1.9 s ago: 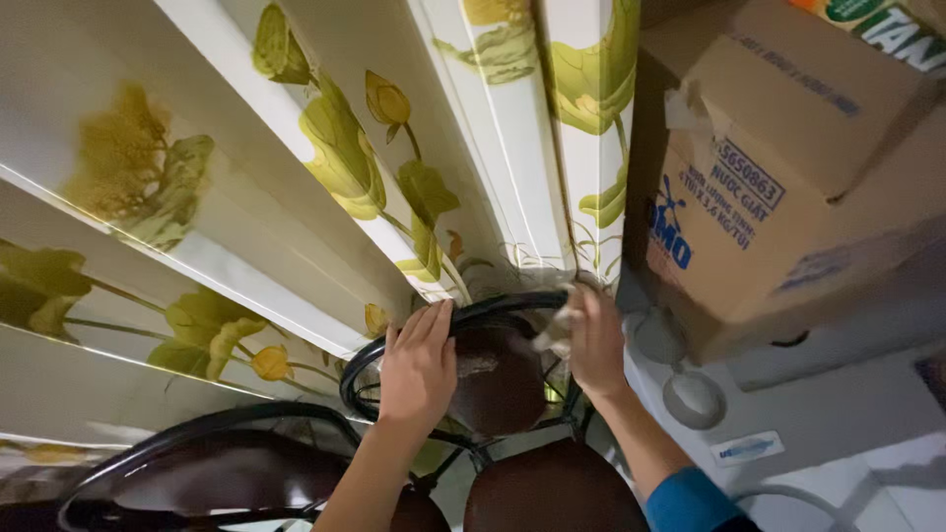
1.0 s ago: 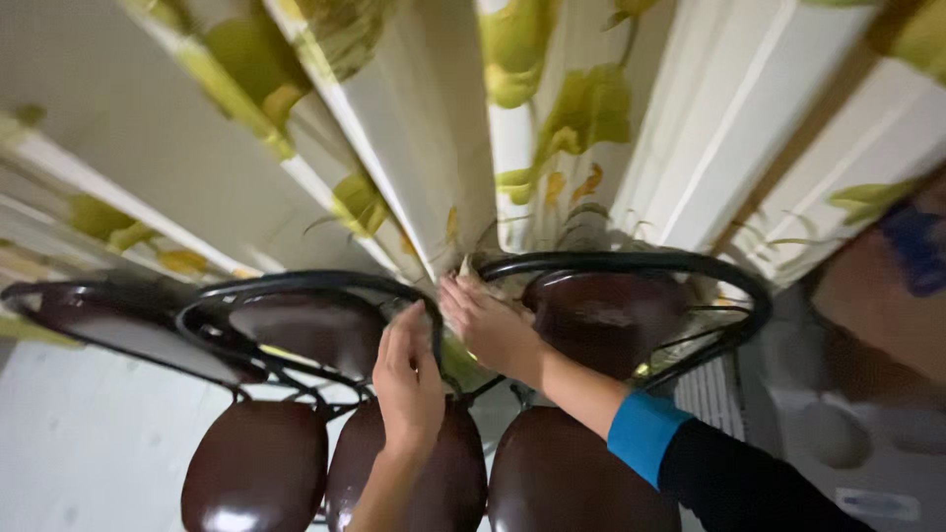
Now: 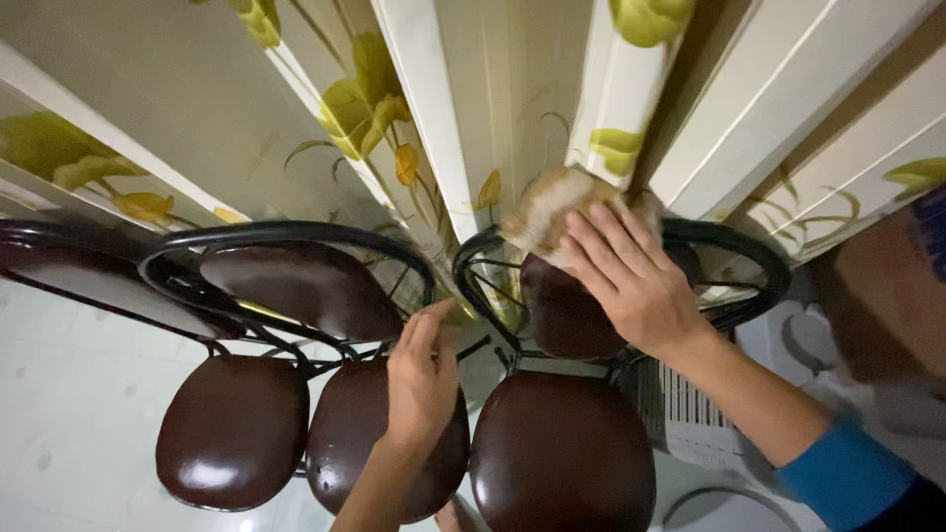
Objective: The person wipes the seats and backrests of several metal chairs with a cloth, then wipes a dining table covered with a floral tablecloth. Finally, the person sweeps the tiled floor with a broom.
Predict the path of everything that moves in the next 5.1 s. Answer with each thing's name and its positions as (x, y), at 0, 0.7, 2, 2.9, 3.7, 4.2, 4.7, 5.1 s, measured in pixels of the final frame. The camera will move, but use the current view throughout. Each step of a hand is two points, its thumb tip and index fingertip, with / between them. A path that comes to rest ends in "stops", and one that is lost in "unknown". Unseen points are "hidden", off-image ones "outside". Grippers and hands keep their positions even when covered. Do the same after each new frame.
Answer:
tan and cream striped cloth: (565, 216) (514, 288) (744, 244) (712, 340) (670, 370) (692, 315) (618, 369) (669, 304)
left hand: (442, 334)/(451, 301) (494, 389)/(501, 357) (677, 283)/(697, 212) (639, 297)/(702, 226) (639, 298)/(715, 230) (639, 298)/(715, 231) (641, 294)/(718, 225) (639, 293)/(715, 223)
right hand: (593, 273)/(571, 248) (548, 313)/(514, 290) (737, 245)/(783, 222) (710, 327)/(763, 347) (685, 355)/(727, 362) (659, 327)/(707, 321) (633, 355)/(654, 352) (608, 302)/(635, 285)

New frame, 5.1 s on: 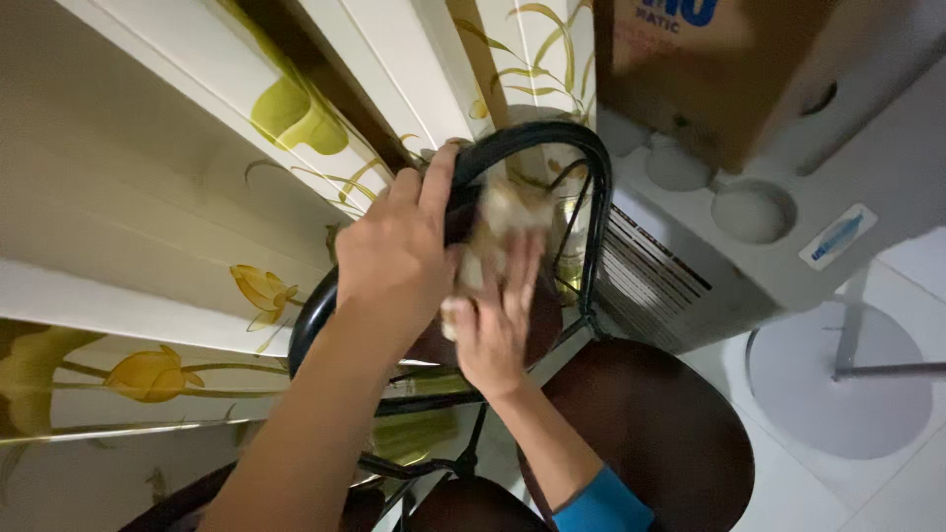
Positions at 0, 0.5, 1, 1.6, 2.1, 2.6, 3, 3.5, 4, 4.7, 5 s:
tan and cream striped cloth: (503, 241) (474, 199) (451, 339) (467, 380) (393, 307) (287, 289) (375, 380) (451, 366) (271, 333) (475, 331) (534, 254)
left hand: (465, 258)/(444, 140) (428, 233)/(398, 129) (318, 388)/(273, 367) (369, 406)/(355, 385) (358, 412)/(335, 383) (329, 412)/(308, 387) (312, 506)/(314, 475) outside (335, 434)/(282, 415) (373, 314)/(275, 274) (353, 328)/(276, 276)
right hand: (460, 291)/(456, 255) (438, 302)/(465, 237) (489, 358)/(449, 348) (492, 388)/(451, 392) (465, 281)/(410, 306) (332, 279)/(255, 299) (398, 384)/(385, 368) (463, 380)/(454, 375) (299, 318)/(233, 337) (507, 351)/(480, 350) (503, 306)/(489, 261)

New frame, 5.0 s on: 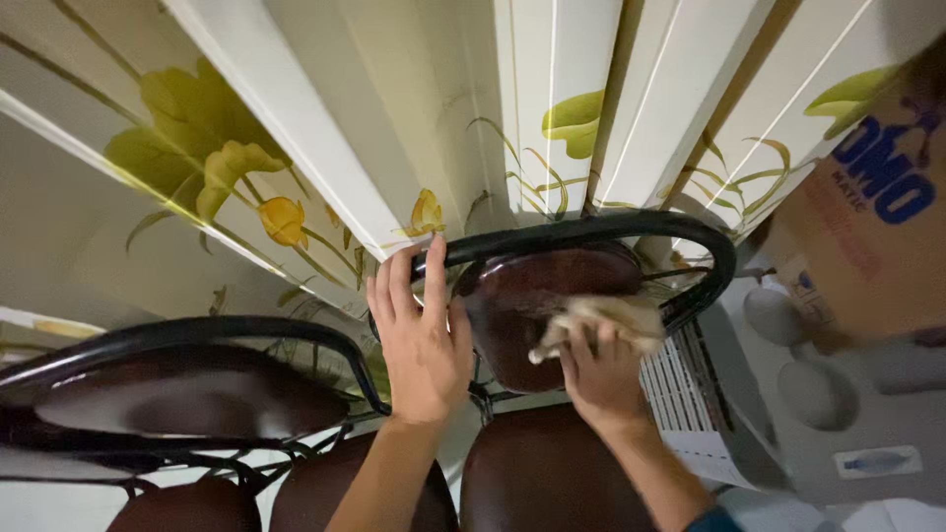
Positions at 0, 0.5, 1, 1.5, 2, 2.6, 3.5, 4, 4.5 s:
tan and cream striped cloth: (603, 324) (494, 385) (546, 382) (641, 293) (693, 285) (643, 377) (557, 236) (435, 267) (529, 257)
left hand: (454, 304)/(435, 238) (430, 325)/(432, 251) (426, 326)/(432, 251) (450, 322)/(446, 250) (655, 297)/(697, 228) (619, 293)/(704, 243) (460, 327)/(465, 265) (407, 358)/(367, 288) (382, 361)/(338, 306)
right hand: (551, 347)/(563, 305) (518, 357)/(496, 353) (596, 352)/(563, 324) (617, 296)/(606, 278) (730, 268)/(714, 254) (668, 338)/(651, 333) (564, 247)/(553, 222) (410, 300)/(381, 266) (576, 253)/(507, 210)

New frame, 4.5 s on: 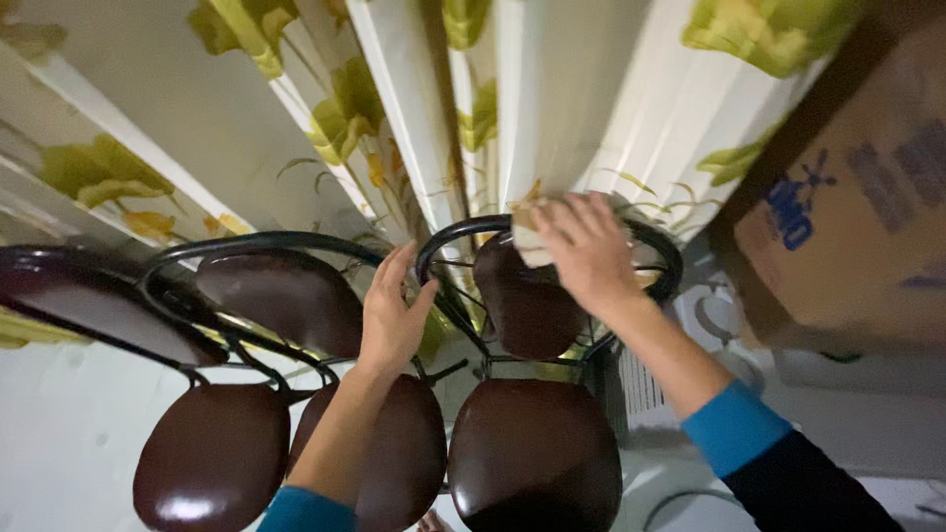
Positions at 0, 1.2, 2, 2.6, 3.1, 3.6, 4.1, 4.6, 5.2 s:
tan and cream striped cloth: (541, 232) (499, 304) (535, 335) (425, 446) outside outside outside outside hidden
left hand: (433, 280)/(411, 240) (469, 331)/(452, 298) (516, 342)/(490, 317) (373, 457)/(360, 433) outside outside outside outside unknown
right hand: (574, 234)/(531, 198) (546, 321)/(527, 304) (559, 313)/(544, 307) (465, 412)/(461, 404) outside outside outside outside unknown

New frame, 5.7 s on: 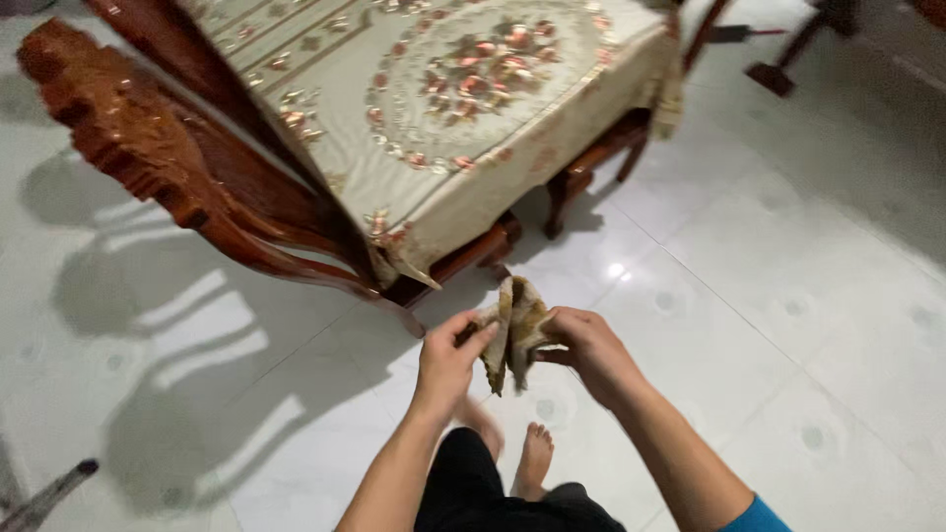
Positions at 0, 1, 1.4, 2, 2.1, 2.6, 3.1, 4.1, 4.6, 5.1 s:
tan and cream striped cloth: (511, 331) (411, 135) (382, 181) (405, 185) (445, 140) (362, 215) (333, 178) (432, 189) (460, 173) (611, 84)
left hand: (492, 329)/(491, 316) (373, 189)/(352, 171) (356, 192)/(343, 181) (357, 206)/(336, 188) (362, 213)/(334, 198) (329, 226)/(321, 232) (325, 218)/(320, 221) (407, 197)/(394, 184) (434, 204)/(407, 189) (560, 102)/(550, 76)
right hand: (546, 319)/(533, 333) (407, 153)/(397, 122) (375, 199)/(359, 173) (407, 199)/(386, 186) (440, 157)/(428, 139) (358, 232)/(335, 212) (323, 198)/(307, 171) (434, 205)/(420, 177) (453, 192)/(443, 158) (587, 94)/(598, 67)

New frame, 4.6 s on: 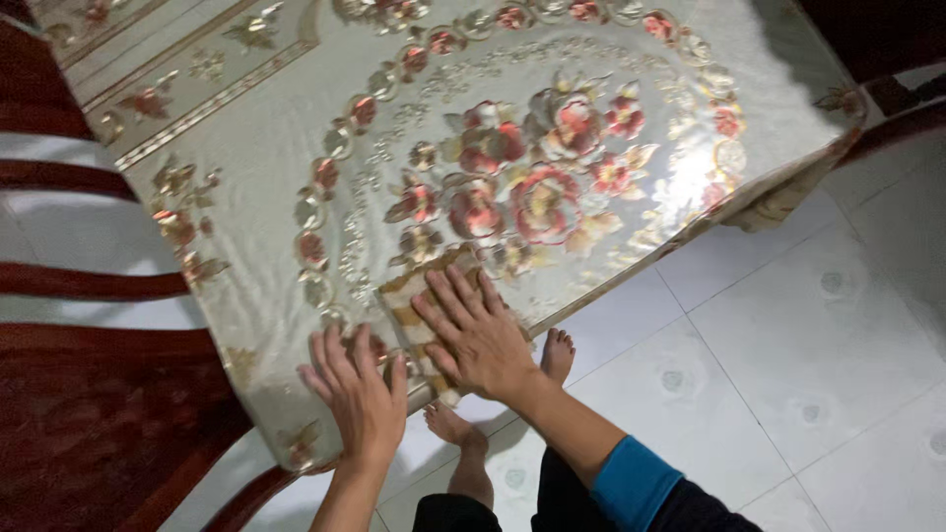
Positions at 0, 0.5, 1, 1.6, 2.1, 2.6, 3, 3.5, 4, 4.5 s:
tan and cream striped cloth: (446, 318) (717, 179) (790, 96) (743, 43) (740, 41) (747, 184) (581, 289) (407, 258) (492, 141) (242, 196)
left hand: (401, 358)/(363, 326) (627, 205)/(620, 151) (661, 186)/(631, 119) (656, 224)/(640, 123) (654, 222)/(642, 114) (644, 219)/(635, 119) (529, 248)/(536, 204) (363, 274)/(343, 235) (286, 280)/(243, 262) (178, 233)/(188, 235)
right hand: (432, 350)/(422, 292) (673, 190)/(703, 141) (770, 76)/(807, 40) (718, 31)/outside (687, 67)/(699, 24) (725, 179)/(793, 183) (547, 303)/(602, 265) (389, 290)/(394, 229) (474, 177)/(473, 114) (230, 228)/(195, 193)

